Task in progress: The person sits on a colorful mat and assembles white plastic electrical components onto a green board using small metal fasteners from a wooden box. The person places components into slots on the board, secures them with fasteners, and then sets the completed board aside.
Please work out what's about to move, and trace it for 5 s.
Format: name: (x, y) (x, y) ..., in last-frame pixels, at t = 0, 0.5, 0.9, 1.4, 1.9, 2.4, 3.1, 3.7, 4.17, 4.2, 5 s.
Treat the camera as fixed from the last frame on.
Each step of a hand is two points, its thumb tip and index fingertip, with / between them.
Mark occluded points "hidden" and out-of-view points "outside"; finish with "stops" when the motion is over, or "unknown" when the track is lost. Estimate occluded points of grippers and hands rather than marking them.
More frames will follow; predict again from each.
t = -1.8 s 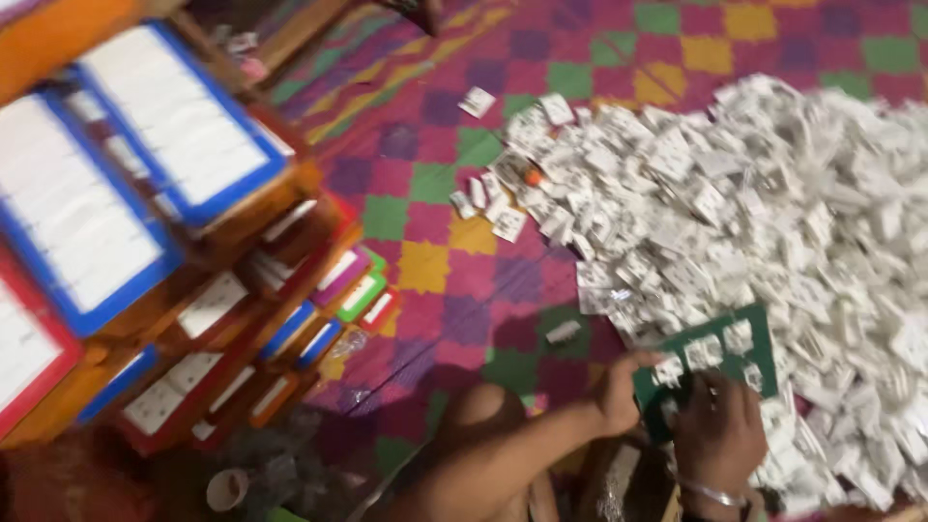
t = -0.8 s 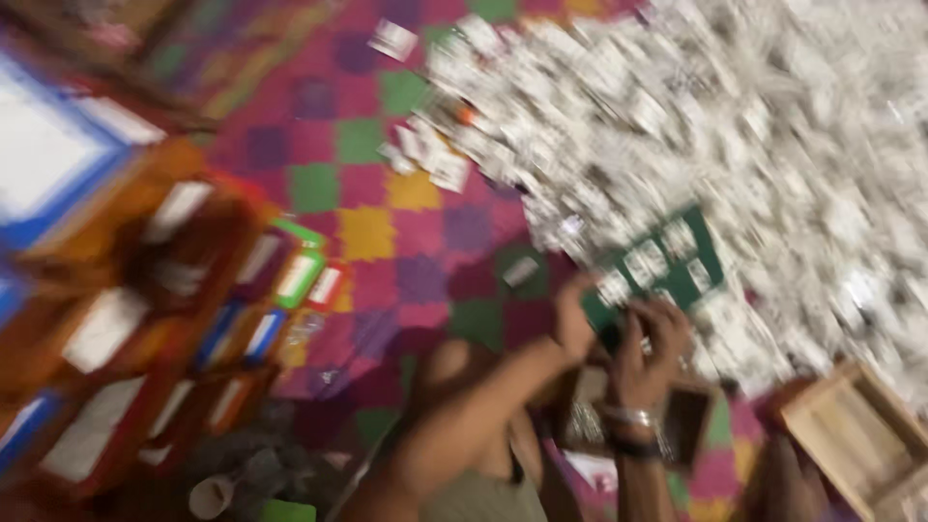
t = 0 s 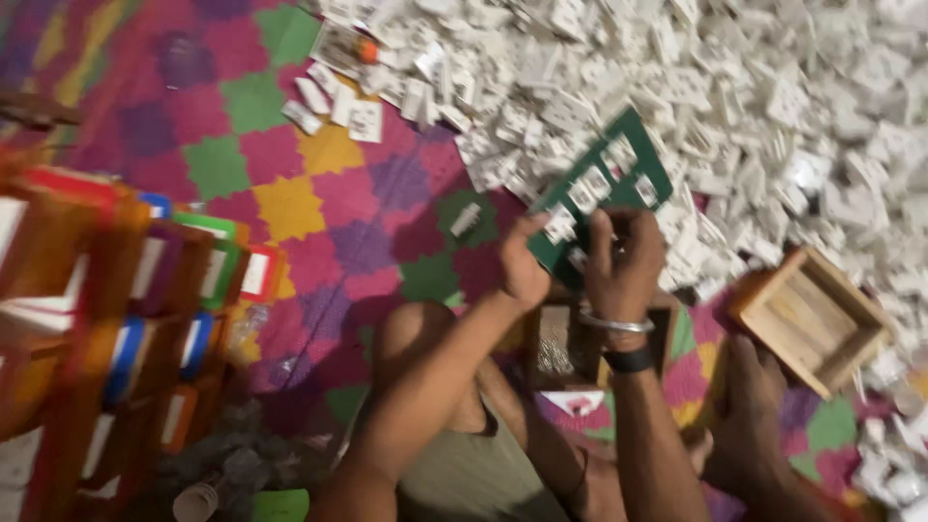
left hand: (538, 215)/(562, 199) (562, 200)/(582, 197) (557, 198)/(585, 190) (547, 222)/(576, 213) (548, 222)/(576, 210) (541, 219)/(571, 207) (539, 219)/(570, 208) (540, 218)/(571, 206) (544, 222)/(573, 211) (545, 221)/(573, 210) (542, 209)/(577, 197)
right hand: (600, 223)/(610, 225) (607, 206)/(613, 217) (612, 209)/(614, 205) (614, 222)/(607, 218) (608, 219)/(610, 218) (606, 246)/(604, 231) (598, 251)/(597, 233) (598, 256)/(602, 231) (600, 255)/(600, 233) (599, 256)/(602, 232) (555, 364)/(559, 360)

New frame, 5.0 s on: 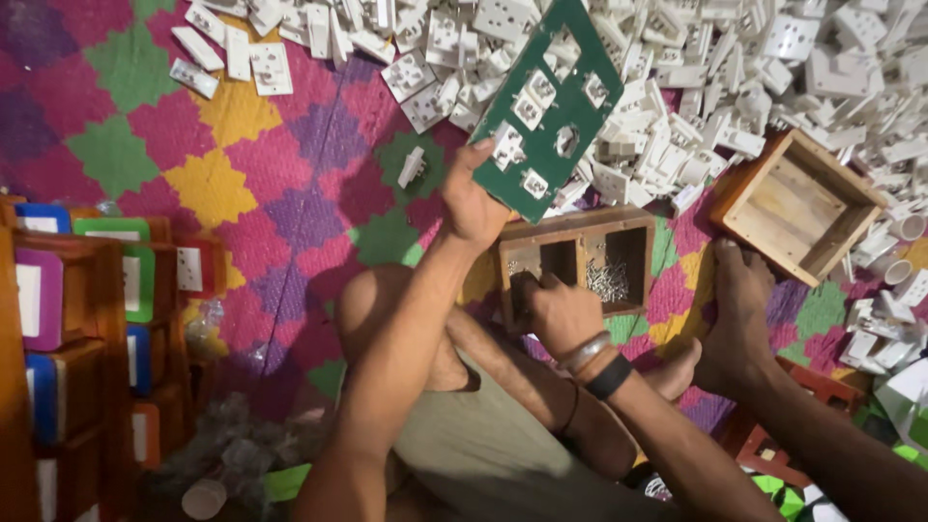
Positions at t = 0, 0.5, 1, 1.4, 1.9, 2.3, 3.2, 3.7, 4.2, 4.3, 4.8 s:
green switch board: (548, 107) (568, 117) (573, 131) (574, 132) (570, 133) (570, 132) (571, 132) (575, 138) stops
left hand: (484, 142)/(524, 120) (507, 154)/(546, 133) (524, 166)/(558, 124) (525, 169)/(554, 136) (528, 173)/(562, 113) (528, 167)/(560, 132) (531, 168)/(558, 115) (533, 170)/(565, 139) (531, 176)/(562, 155) (534, 174)/(566, 157) (534, 177)/(562, 124)
right hand: (532, 302)/(535, 297) (597, 167)/(601, 159) (594, 108)/(593, 102) (590, 103)/(595, 104) (595, 100)/(607, 103) (596, 96)/(603, 106) (603, 96)/(609, 104) (586, 116)/(598, 111) (609, 118)/(609, 106) (605, 118)/(602, 110) (600, 114)/(597, 108)

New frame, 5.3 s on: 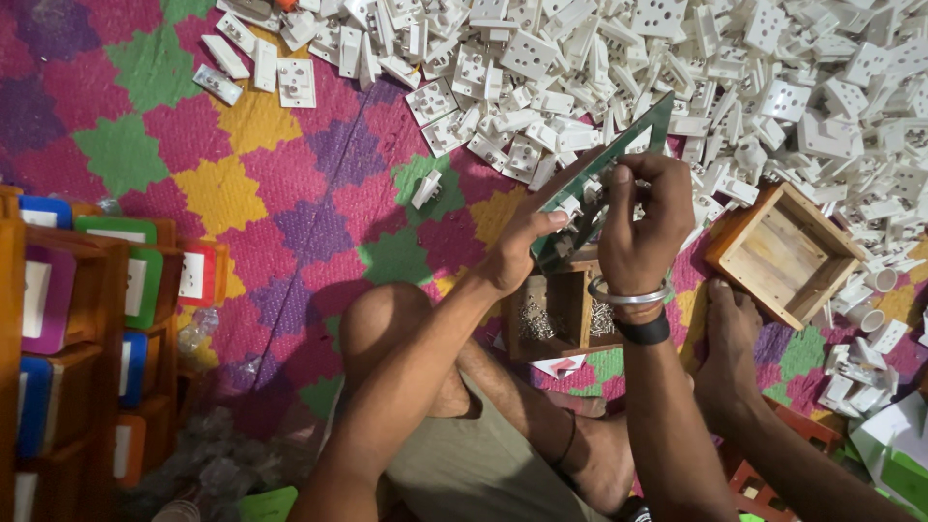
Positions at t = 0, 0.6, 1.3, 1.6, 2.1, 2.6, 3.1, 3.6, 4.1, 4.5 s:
green switch board: (599, 186) (598, 183) (600, 189) (600, 184) (600, 183) (597, 196) (586, 206) (579, 172) (560, 156) (570, 163)
left hand: (559, 217)/(587, 161) (561, 219)/(593, 157) (563, 223)/(593, 161) (559, 216)/(591, 162) (558, 220)/(590, 165) (560, 224)/(589, 168) (549, 209)/(577, 195) (510, 179)/(543, 163) (495, 167)/(534, 151) (514, 173)/(551, 160)
right hand: (623, 167)/(629, 168) (617, 166)/(633, 167) (631, 152)/(637, 161) (633, 149)/(636, 160) (624, 158)/(640, 162) (617, 166)/(629, 173) (604, 175)/(612, 177) (630, 189)/(629, 205) (537, 332)/(534, 320) (536, 337)/(540, 332)

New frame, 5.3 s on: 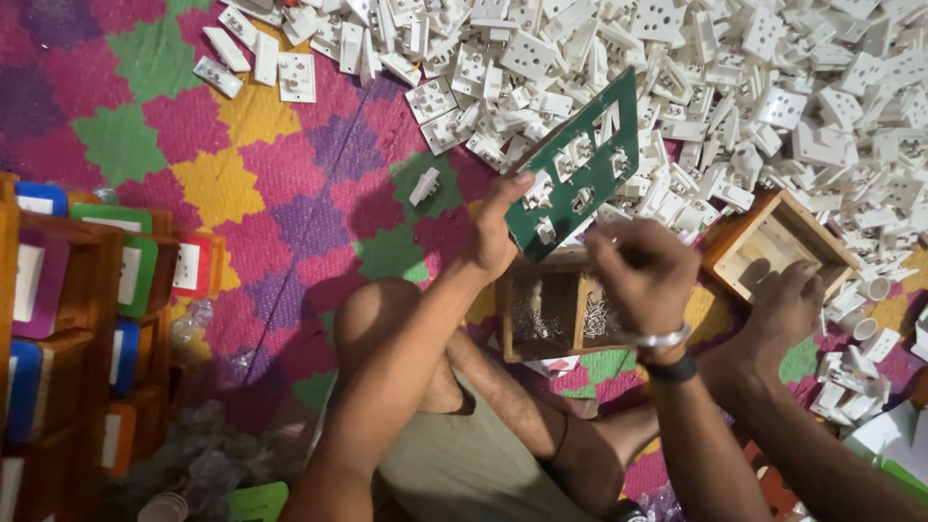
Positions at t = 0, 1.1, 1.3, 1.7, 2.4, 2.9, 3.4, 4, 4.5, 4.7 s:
green switch board: (571, 165) (552, 164) (553, 173) (557, 189) (589, 172) (631, 138) (523, 130) (567, 161) (559, 152) (560, 159)
white five-pin socket: hidden hidden hidden hidden hidden hidden hidden (629, 205) (620, 183) (621, 190)
left hand: (524, 175)/(553, 166) (508, 167)/(523, 158) (509, 173)/(529, 169) (520, 191)/(536, 183) (551, 222)/(577, 151) (500, 156)/(514, 111) (432, 117)/(484, 92) (486, 134)/(537, 126) (471, 126)/(522, 115) (472, 130)/(525, 118)
right hand: (592, 234)/(597, 233) (562, 158)/(571, 151) (559, 170)/(572, 159) (581, 158)/(598, 161) (661, 141)/(636, 153) (706, 199)/(674, 193) (779, 117)/(800, 109) (647, 201)/(649, 170) (599, 318)/(605, 306) (598, 326)/(591, 310)

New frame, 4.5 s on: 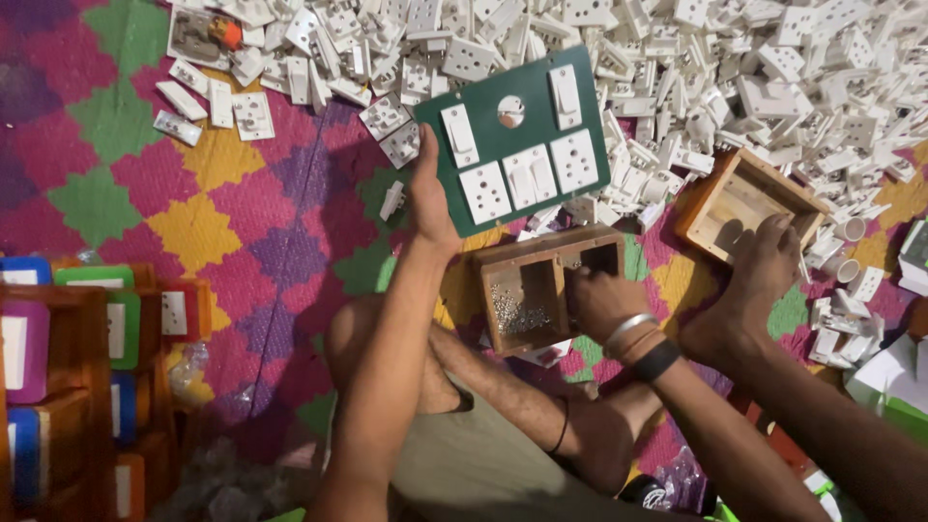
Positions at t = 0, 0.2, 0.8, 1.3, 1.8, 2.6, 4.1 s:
green switch board: (512, 141) (515, 147) (521, 146) (523, 151) (533, 159) (517, 144) (541, 168)
white five-pin socket: (574, 161) (577, 167) (581, 167) (581, 171) (588, 185) (575, 165) (589, 197)
left hand: (423, 130)/(473, 112) (425, 133)/(476, 115) (433, 130)/(482, 113) (438, 134)/(491, 118) (450, 137)/(500, 125) (435, 129)/(484, 112) (455, 144)/(498, 130)
right hand: (586, 295)/(590, 282) (586, 303)/(578, 289) (608, 199)/(604, 192) (590, 201)/(594, 193) (585, 207)/(601, 178) (588, 300)/(583, 286) (593, 183)/(612, 154)

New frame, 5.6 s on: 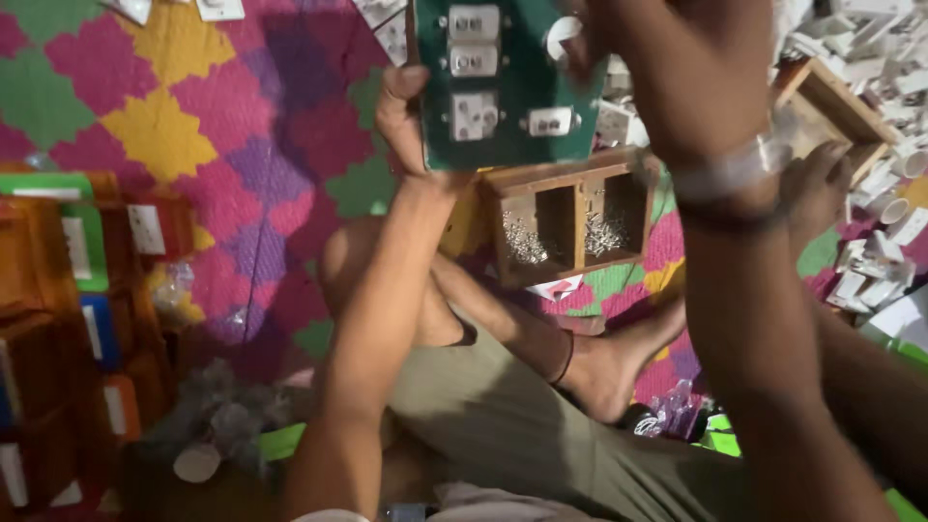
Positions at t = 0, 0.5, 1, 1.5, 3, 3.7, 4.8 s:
green switch board: (508, 65) (527, 48) (551, 48) (562, 70) (561, 70) (536, 51) (572, 95)
white five-pin socket: hidden outside outside (578, 8) (568, 7) outside (607, 51)
left hand: (418, 69)/(470, 28) (437, 69)/(474, 14) (464, 79)/(506, 14) (502, 98)/outside (493, 97)/(520, 1) (451, 77)/(476, 39) (539, 127)/(578, 30)

